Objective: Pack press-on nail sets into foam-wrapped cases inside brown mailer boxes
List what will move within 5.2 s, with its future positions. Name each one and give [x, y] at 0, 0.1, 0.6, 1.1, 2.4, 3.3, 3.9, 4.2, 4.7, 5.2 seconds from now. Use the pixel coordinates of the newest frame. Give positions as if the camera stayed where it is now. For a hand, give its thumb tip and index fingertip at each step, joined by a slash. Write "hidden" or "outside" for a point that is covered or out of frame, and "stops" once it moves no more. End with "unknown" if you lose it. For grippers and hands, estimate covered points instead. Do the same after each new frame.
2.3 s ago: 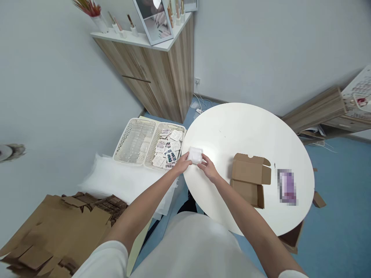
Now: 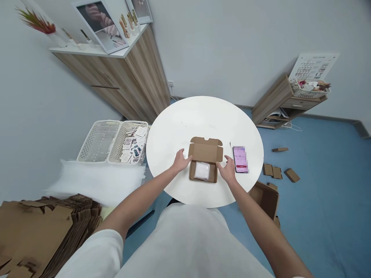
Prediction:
brown cardboard mailer box: [204, 164] [204, 164] [205, 161] [203, 167] [202, 172] [202, 169] [203, 166] stops
left hand: [191, 156]/[185, 150] [190, 151]/[188, 151] [188, 153]/[192, 150] [181, 150]/[192, 154] [191, 174]/[188, 166] [193, 181]/[195, 171] [192, 162]/[192, 161] [193, 161]/[192, 159] [193, 163]/[191, 160] [192, 166]/[191, 163]
right hand: [218, 163]/[224, 156] [219, 160]/[224, 154] [220, 164]/[220, 153] [223, 166]/[219, 161] [213, 176]/[217, 168] [214, 185]/[212, 171] [218, 162]/[217, 167] [218, 160]/[217, 167] [217, 162]/[215, 164] [216, 170]/[216, 162]

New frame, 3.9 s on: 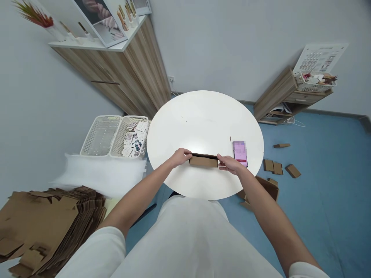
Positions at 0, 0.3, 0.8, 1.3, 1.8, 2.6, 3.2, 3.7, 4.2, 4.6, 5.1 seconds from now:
brown cardboard mailer box: [203, 161] [204, 160] [204, 161] [204, 161] [202, 162] [198, 169] [222, 189] [250, 200] [258, 201] [252, 194] [252, 194]
left hand: [192, 156]/[192, 155] [192, 154]/[192, 153] [192, 156]/[191, 154] [192, 159]/[191, 157] [193, 161]/[192, 157] [188, 169]/[187, 166] [239, 199]/[242, 184] [285, 211]/[291, 200] [297, 211]/[294, 201] [288, 215]/[287, 206] [196, 200]/[197, 193]
right hand: [217, 155]/[217, 161] [218, 154]/[217, 161] [216, 156]/[215, 158] [215, 164]/[216, 156] [214, 165]/[215, 158] [215, 176]/[215, 177] [265, 239]/[276, 236] [307, 236]/[308, 236] [302, 227]/[305, 229] [288, 217]/[287, 210] [219, 199]/[215, 192]

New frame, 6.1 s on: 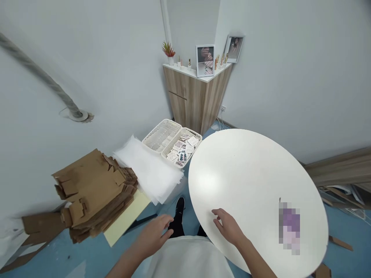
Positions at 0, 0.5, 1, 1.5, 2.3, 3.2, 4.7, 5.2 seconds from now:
card of pink press-on nails: [177, 146] [177, 146] [179, 146] [179, 147] [183, 153] [225, 200] [199, 177] [199, 177]
left hand: [173, 229]/[175, 226] [176, 165]/[178, 163] [178, 151]/[178, 146] [178, 153]/[177, 147] [178, 150]/[180, 152] [219, 198]/[219, 190] [194, 182]/[196, 173] [194, 182]/[195, 172]
right hand: [217, 220]/[211, 213] [186, 171]/[184, 167] [182, 150]/[181, 147] [183, 149]/[183, 146] [187, 153]/[188, 150] [228, 214]/[234, 197] [203, 185]/[205, 176] [200, 185]/[205, 177]

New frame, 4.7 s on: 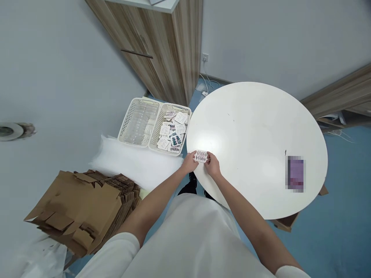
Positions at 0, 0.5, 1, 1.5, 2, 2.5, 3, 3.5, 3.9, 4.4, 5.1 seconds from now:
card of pink press-on nails: [201, 156] [201, 156] [200, 149] stops
left hand: [197, 163]/[196, 152] [197, 163]/[195, 152] [196, 158]/[194, 146] [196, 157]/[194, 146] [191, 166]/[189, 156] [154, 197]/[156, 183] [134, 185]/[135, 172] [132, 143]/[132, 136] [134, 134]/[132, 127] [133, 134]/[132, 126] [128, 134]/[128, 128]
right hand: [207, 163]/[207, 153] [205, 164]/[207, 154] [203, 158]/[206, 148] [203, 158]/[206, 147] [203, 164]/[202, 155] [181, 176]/[179, 167] [165, 172]/[164, 164] [144, 140]/[143, 135] [138, 135]/[140, 129] [138, 133]/[140, 127] [141, 132]/[138, 128]

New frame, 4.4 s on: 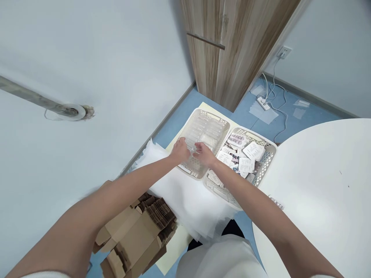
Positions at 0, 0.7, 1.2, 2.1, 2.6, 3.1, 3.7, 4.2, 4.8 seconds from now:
clear hinged plastic case: [192, 148] [194, 161] [222, 255] outside outside outside outside outside outside
left hand: [185, 152]/[185, 139] [188, 163]/[189, 154] [216, 265]/[220, 236] outside outside outside outside outside/[333, 268] outside
right hand: [193, 155]/[194, 144] [205, 166]/[201, 158] [238, 275]/[233, 248] outside outside outside outside outside outside

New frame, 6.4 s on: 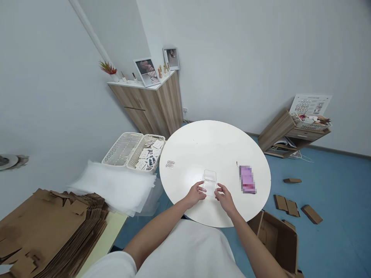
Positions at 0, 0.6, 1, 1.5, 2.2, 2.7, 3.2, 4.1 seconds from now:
card of pink press-on nails: [170, 164] [170, 164] [170, 164] [170, 164] [171, 165] [172, 166] [183, 171] [212, 189]
left hand: [208, 197]/[204, 183] [207, 199]/[205, 188] [208, 199]/[208, 193] [185, 186]/[185, 180] [166, 170]/[169, 161] [166, 170]/[170, 162] [179, 177]/[182, 165] [207, 197]/[209, 184]
right hand: [217, 191]/[217, 184] [216, 196]/[217, 188] [216, 196]/[218, 187] [203, 186]/[205, 177] [173, 171]/[176, 161] [174, 171]/[176, 163] [186, 177]/[188, 165] [215, 198]/[216, 185]

